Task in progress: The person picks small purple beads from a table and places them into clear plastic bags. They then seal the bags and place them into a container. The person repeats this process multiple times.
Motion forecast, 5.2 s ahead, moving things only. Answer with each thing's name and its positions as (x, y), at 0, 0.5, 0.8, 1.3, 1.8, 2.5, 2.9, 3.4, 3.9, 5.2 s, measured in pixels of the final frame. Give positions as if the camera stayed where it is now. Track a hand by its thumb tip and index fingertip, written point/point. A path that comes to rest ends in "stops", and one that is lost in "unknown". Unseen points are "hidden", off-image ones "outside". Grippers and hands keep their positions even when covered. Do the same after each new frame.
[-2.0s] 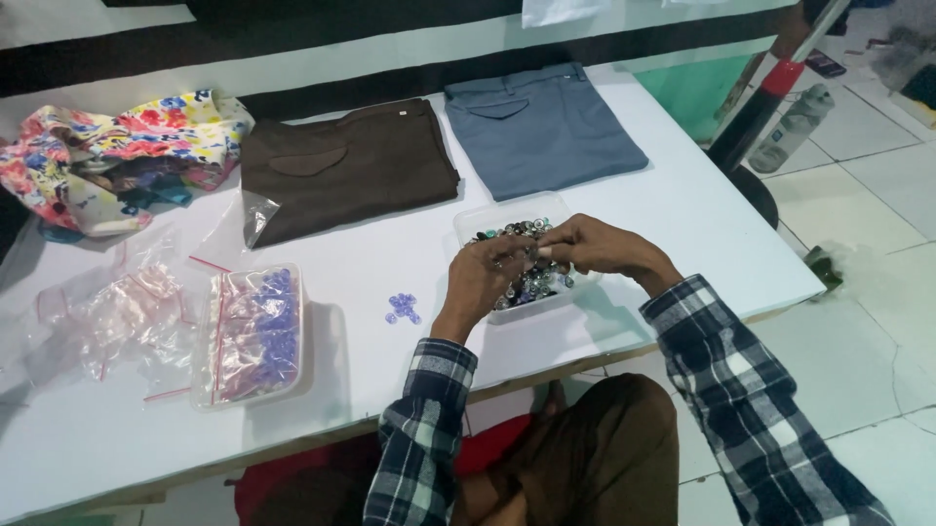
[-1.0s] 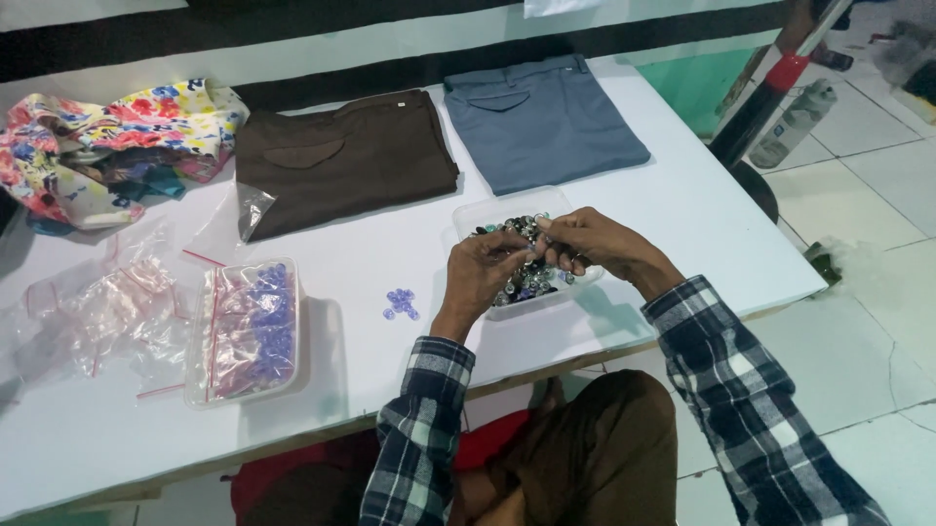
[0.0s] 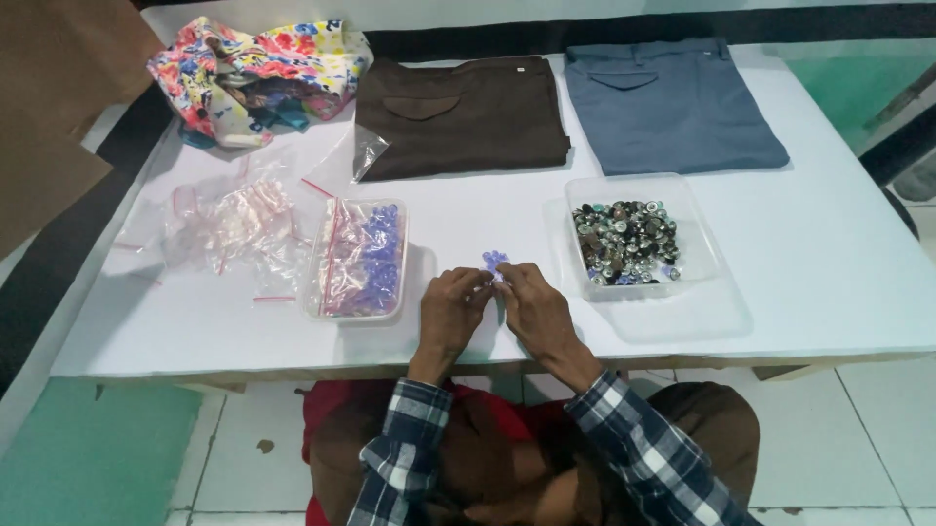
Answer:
small clear zip bag with red seal: (276, 275) (276, 275) (276, 275) (276, 275) (276, 275) (276, 275) (276, 275) (276, 275) (280, 268) (474, 339)
left hand: (490, 289)/(491, 279) (488, 288)/(474, 248) (488, 288)/(488, 258) (491, 296)/(470, 254) (479, 288)/(471, 253) (479, 295)/(485, 259) (486, 311)/(484, 287) (233, 380)/(265, 376) (285, 274)/(292, 262) (462, 344)/(461, 332)
right hand: (500, 285)/(498, 269) (495, 293)/(504, 257) (494, 291)/(497, 261) (500, 303)/(508, 259) (500, 296)/(510, 254) (491, 293)/(499, 257) (504, 278)/(513, 252) (301, 432)/(286, 411) (263, 361)/(263, 320) (495, 331)/(487, 323)

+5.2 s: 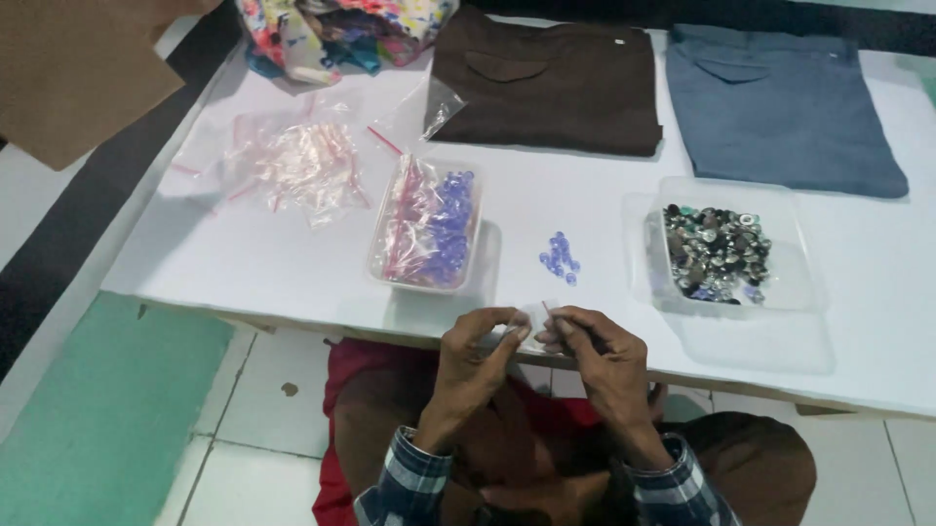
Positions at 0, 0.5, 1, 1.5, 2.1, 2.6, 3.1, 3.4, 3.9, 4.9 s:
small clear zip bag with red seal: (535, 327) (588, 290) (591, 269) (586, 242) (608, 245) (611, 273) (612, 290) (612, 293) (612, 286) (571, 266)
left hand: (524, 331)/(524, 318) (592, 295)/(566, 252) (595, 288)/(595, 282) (589, 260)/(587, 267) (600, 254)/(610, 233) (604, 287)/(613, 272) (606, 300)/(607, 299) (607, 311)/(611, 304) (607, 302)/(612, 292) (549, 266)/(557, 266)
right hand: (560, 323)/(551, 314) (619, 310)/(622, 304) (586, 301)/(586, 294) (618, 254)/(616, 242) (634, 254)/(617, 254) (634, 285)/(610, 276) (645, 295)/(626, 285) (636, 302)/(613, 295) (613, 331)/(596, 242) (603, 267)/(593, 224)

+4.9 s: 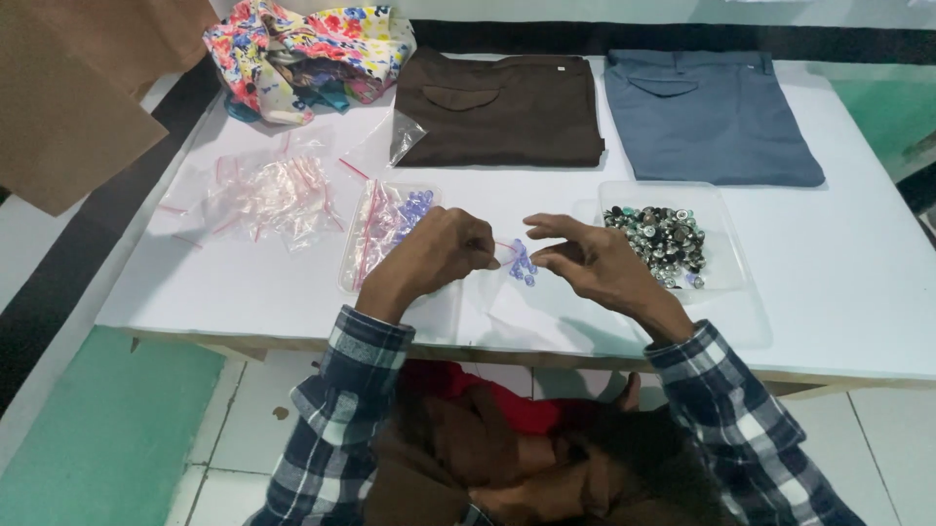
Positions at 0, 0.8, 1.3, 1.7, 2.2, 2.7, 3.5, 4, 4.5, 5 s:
small clear zip bag with red seal: (510, 263) (487, 263) (490, 259) (483, 260) stops
left hand: (491, 265)/(498, 264) (480, 258)/(485, 252) (491, 264)/(495, 250) (476, 252)/(479, 243) stops
right hand: (539, 262)/(526, 225) (539, 277)/(534, 268) (515, 247)/(505, 239) (535, 239)/(526, 229) (529, 258)/(516, 250) (515, 236)/(505, 221) (524, 247)/(510, 238) (529, 258)/(518, 251) (501, 243)/(490, 223) (526, 236)/(513, 222)

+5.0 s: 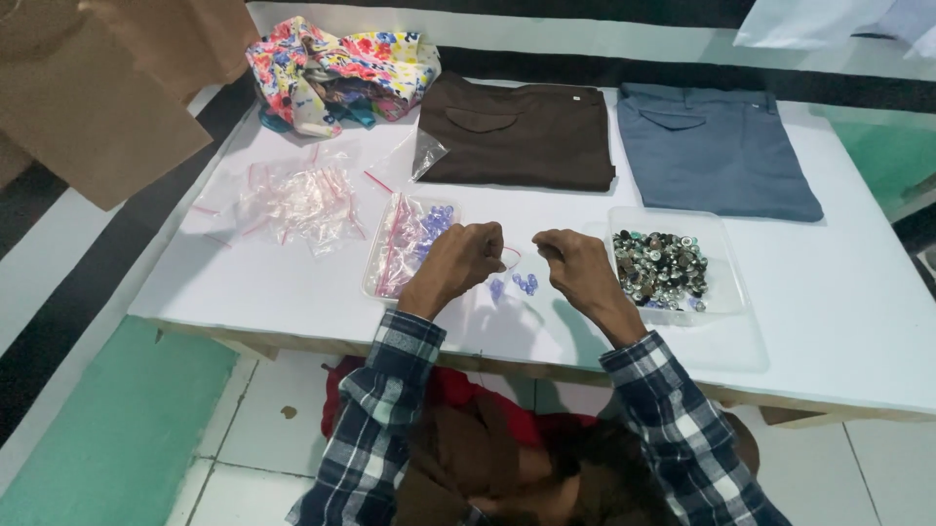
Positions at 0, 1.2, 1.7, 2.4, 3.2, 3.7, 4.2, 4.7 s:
small clear zip bag with red seal: (503, 272) (501, 270) (498, 269) (500, 273) (514, 276) (520, 284) (522, 297) (464, 236)
bunch of small purple beads: (525, 283) (498, 285) (492, 283) (497, 287) (511, 296) (517, 301) (521, 313) (478, 251)
left hand: (499, 268)/(498, 260) (494, 270)/(494, 259) (491, 269)/(490, 260) (495, 270)/(491, 263) (511, 274)/(506, 265) (515, 273)/(511, 262) (522, 281)/(525, 275) (445, 214)/(443, 210)
right hand: (545, 251)/(533, 238) (530, 254)/(525, 237) (536, 281)/(532, 272) (520, 284)/(515, 275) (521, 281)/(524, 236) (530, 280)/(526, 254) (529, 279)/(520, 276) (495, 253)/(494, 235)

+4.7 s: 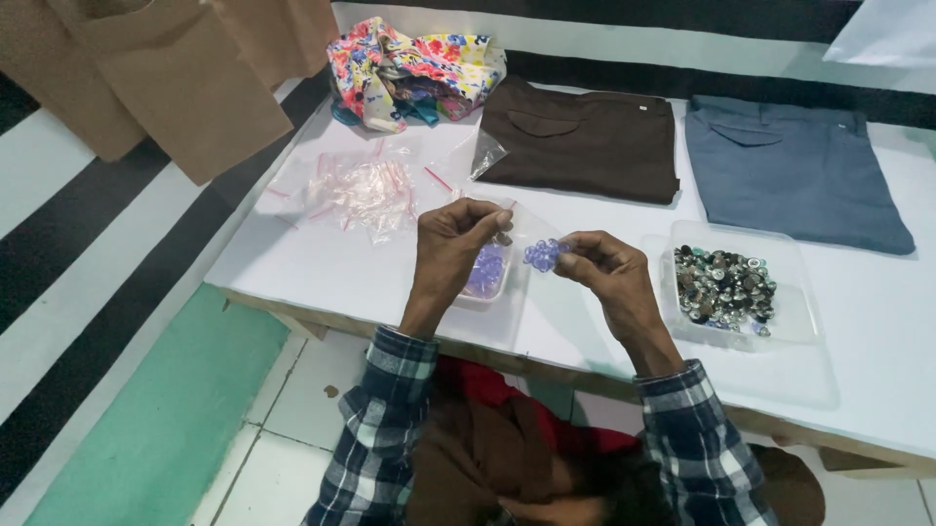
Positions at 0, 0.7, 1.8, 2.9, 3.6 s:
small clear zip bag with red seal: (529, 238) (496, 217) (489, 224) stops
bunch of small purple beads: (544, 254) (511, 222) stops
left hand: (515, 215)/(512, 211) (476, 207)/(470, 208) (481, 211)/(482, 195) (469, 229)/(477, 205) (457, 208)/(460, 183)
right hand: (559, 257)/(558, 240) (530, 214)/(537, 205) (505, 231)/(504, 214) (487, 253)/(492, 215) (503, 247)/(509, 205)

